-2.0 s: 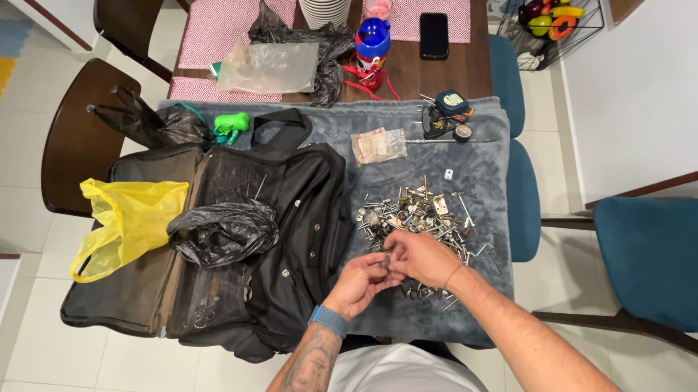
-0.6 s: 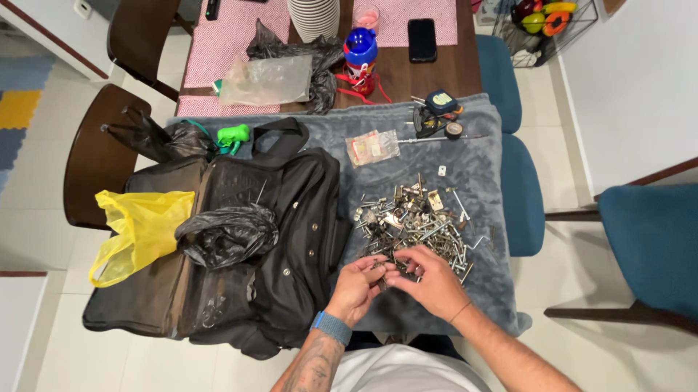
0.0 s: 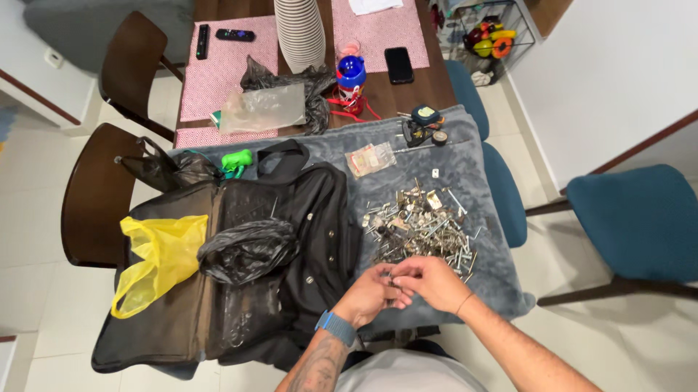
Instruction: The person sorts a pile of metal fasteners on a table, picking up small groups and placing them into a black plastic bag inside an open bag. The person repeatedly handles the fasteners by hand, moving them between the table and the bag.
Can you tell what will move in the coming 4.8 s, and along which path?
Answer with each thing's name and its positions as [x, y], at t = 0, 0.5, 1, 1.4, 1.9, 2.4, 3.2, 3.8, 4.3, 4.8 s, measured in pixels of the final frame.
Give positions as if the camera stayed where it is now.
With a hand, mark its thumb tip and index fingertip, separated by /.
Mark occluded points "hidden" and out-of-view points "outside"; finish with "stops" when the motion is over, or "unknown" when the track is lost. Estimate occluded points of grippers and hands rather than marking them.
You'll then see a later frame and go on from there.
bunch of dark nails: [388, 279] [370, 296] [372, 289] [376, 289] [376, 271] [368, 285] [364, 277] [370, 273] [367, 278] [372, 275]
left hand: [401, 291]/[404, 272] [374, 288]/[376, 273] [374, 281]/[377, 272] [377, 276]/[378, 266] [366, 250]/[381, 256] [370, 273]/[375, 265] [368, 261]/[372, 258] [372, 260]/[377, 254] [369, 266]/[375, 259] [373, 261]/[378, 256]
right hand: [400, 282]/[395, 278] [408, 278]/[407, 269] [405, 267]/[407, 260] [401, 268]/[404, 265] [410, 264]/[408, 261] [418, 272]/[418, 269] [406, 266]/[406, 267] [408, 264]/[413, 258] [405, 269]/[404, 263] [403, 265]/[402, 266]

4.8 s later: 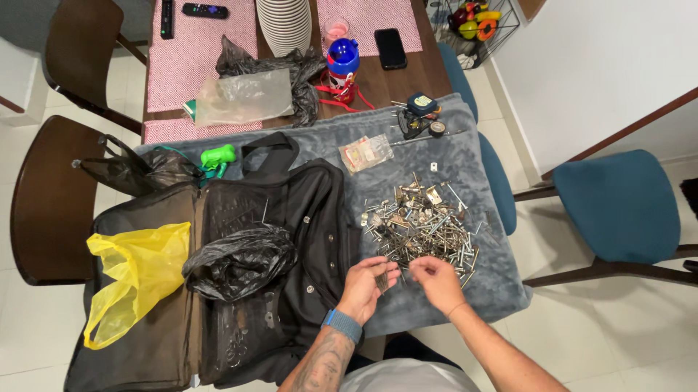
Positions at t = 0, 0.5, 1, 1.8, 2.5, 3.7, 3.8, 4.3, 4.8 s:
bunch of dark nails: [382, 280] [360, 272] [366, 279] [392, 261] [378, 274] [379, 265] [379, 264] [393, 274] [393, 274]
left hand: [383, 265]/[387, 259] [357, 258]/[361, 251] [362, 264]/[368, 259] [383, 238]/[398, 243] [381, 259]/[384, 251] [380, 251]/[381, 241] [381, 252]/[381, 241] [399, 261]/[401, 252] [399, 261]/[399, 252]
right hand: [413, 267]/[411, 267] [398, 268]/[397, 259] [398, 257]/[398, 251] [407, 259]/[403, 254] [418, 259]/[416, 252] [411, 255]/[414, 251] [407, 256]/[409, 252] [402, 257]/[401, 252] [396, 258]/[392, 256]

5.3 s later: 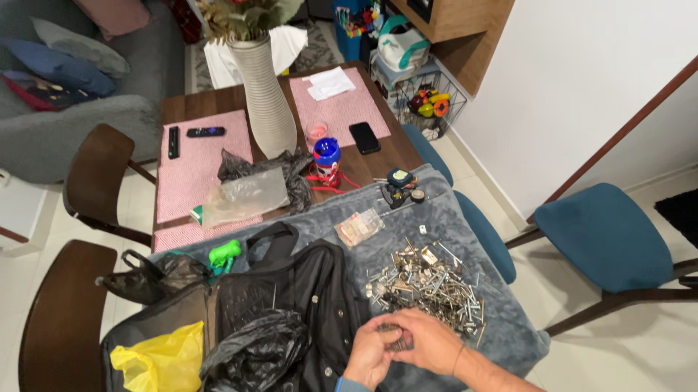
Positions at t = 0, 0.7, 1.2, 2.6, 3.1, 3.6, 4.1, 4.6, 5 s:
bunch of dark nails: [397, 340] [380, 334] [372, 341] [383, 339] [372, 350] [376, 356] [381, 348] [386, 351] [386, 376]
left hand: [396, 330]/[398, 318] [386, 324]/[383, 310] [374, 331]/[372, 317] [363, 314]/[384, 318] [360, 318]/[378, 329] [366, 322]/[383, 335] [371, 324]/[385, 328] [371, 326]/[392, 330] [364, 335]/[391, 351]
right hand: [393, 361]/[379, 324] [395, 332]/[395, 303] [408, 345]/[415, 335] [402, 341]/[402, 338] [417, 335]/[417, 329] [414, 338]/[414, 332] [417, 323]/[415, 318] [393, 350]/[390, 331] outside/[376, 356]

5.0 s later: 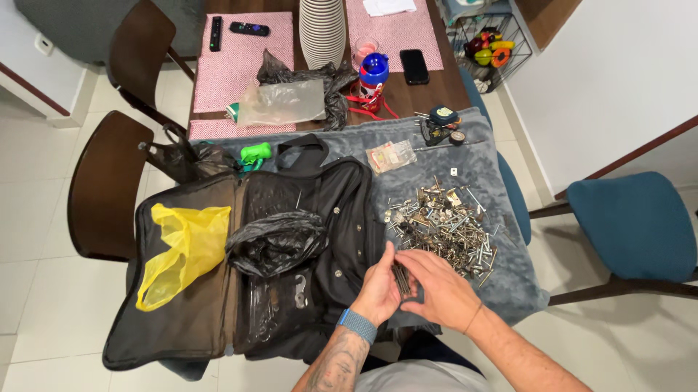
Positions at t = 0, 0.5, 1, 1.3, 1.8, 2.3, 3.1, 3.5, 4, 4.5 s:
bunch of dark nails: [401, 279] [406, 306] [419, 322] [377, 306] [316, 284] [266, 266] [275, 248] [279, 239] stops
left hand: [387, 243]/[409, 262] [387, 259]/[409, 278] [395, 273]/[413, 303] [341, 283]/[374, 308] [254, 256]/[271, 269] [248, 263]/[250, 266] [280, 253]/[280, 247] [375, 268]/[379, 256] [404, 271]/[402, 265] [417, 269]/[414, 268]
right hand: [407, 310]/[399, 256] [415, 326]/[400, 287] [427, 345]/[419, 319] [366, 331]/[355, 306] [264, 298]/[260, 293] [272, 255]/[275, 253] [317, 250]/[324, 236] [411, 273]/[414, 266] [428, 236]/[428, 222] [420, 240]/[420, 235]

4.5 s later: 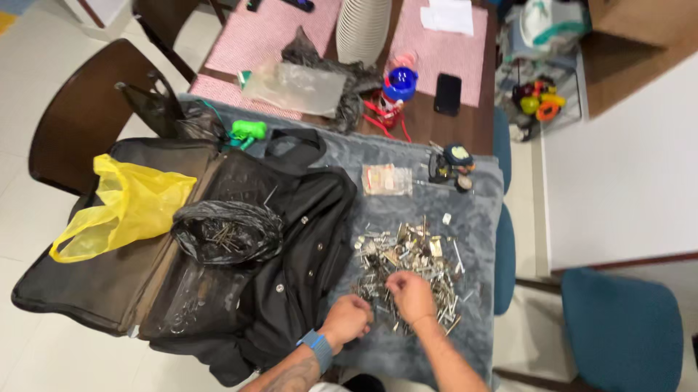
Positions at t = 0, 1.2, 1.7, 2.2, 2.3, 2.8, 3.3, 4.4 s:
small bunch of dark nails: hidden [394, 296] [389, 289] [374, 293] [374, 299] [387, 298] [380, 303] [377, 280]
left hand: [373, 316]/[371, 313] [392, 298]/[393, 295] [390, 289]/[398, 288] [378, 287]/[382, 290] [378, 294]/[381, 296] [387, 294]/[392, 294] [383, 298]/[391, 299] [381, 282]/[389, 278]
right hand: [391, 286]/[392, 281] [403, 305]/[405, 297] [396, 304]/[400, 297] [403, 300]/[405, 293] [402, 299]/[403, 293] [412, 310]/[414, 307] [412, 291]/[413, 285] [389, 290]/[389, 287]

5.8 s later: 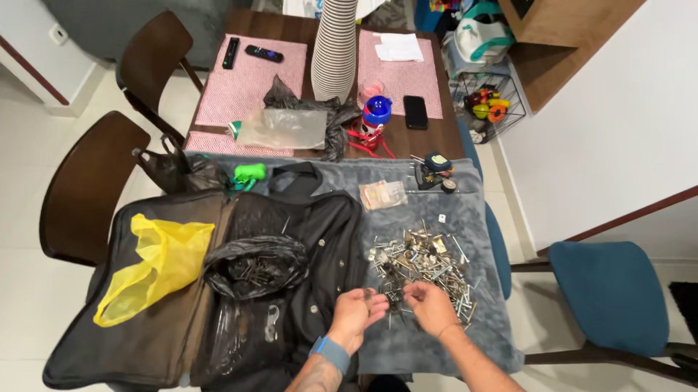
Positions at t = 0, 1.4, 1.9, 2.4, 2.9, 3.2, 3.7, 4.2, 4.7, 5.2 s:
small bunch of dark nails: [370, 297] [365, 301] [371, 305] [373, 293] [386, 299] [382, 303] [380, 302] [396, 282] [390, 287] [377, 299]
left hand: [372, 292]/[376, 289] [374, 303]/[376, 299] [378, 310]/[380, 302] [381, 292]/[383, 286] [391, 301]/[396, 296] [389, 303]/[393, 299] [385, 304]/[389, 300] [405, 282]/[410, 278] [400, 286]/[404, 283] [387, 301]/[390, 296]
right hand: [407, 296]/[406, 291] [414, 302]/[416, 299] [397, 290]/[402, 290] [408, 301]/[411, 297] [419, 287]/[420, 282] [424, 284]/[425, 279] [412, 271]/[414, 269] [431, 283]/[428, 279] [424, 293]/[421, 287] [399, 277]/[404, 273]

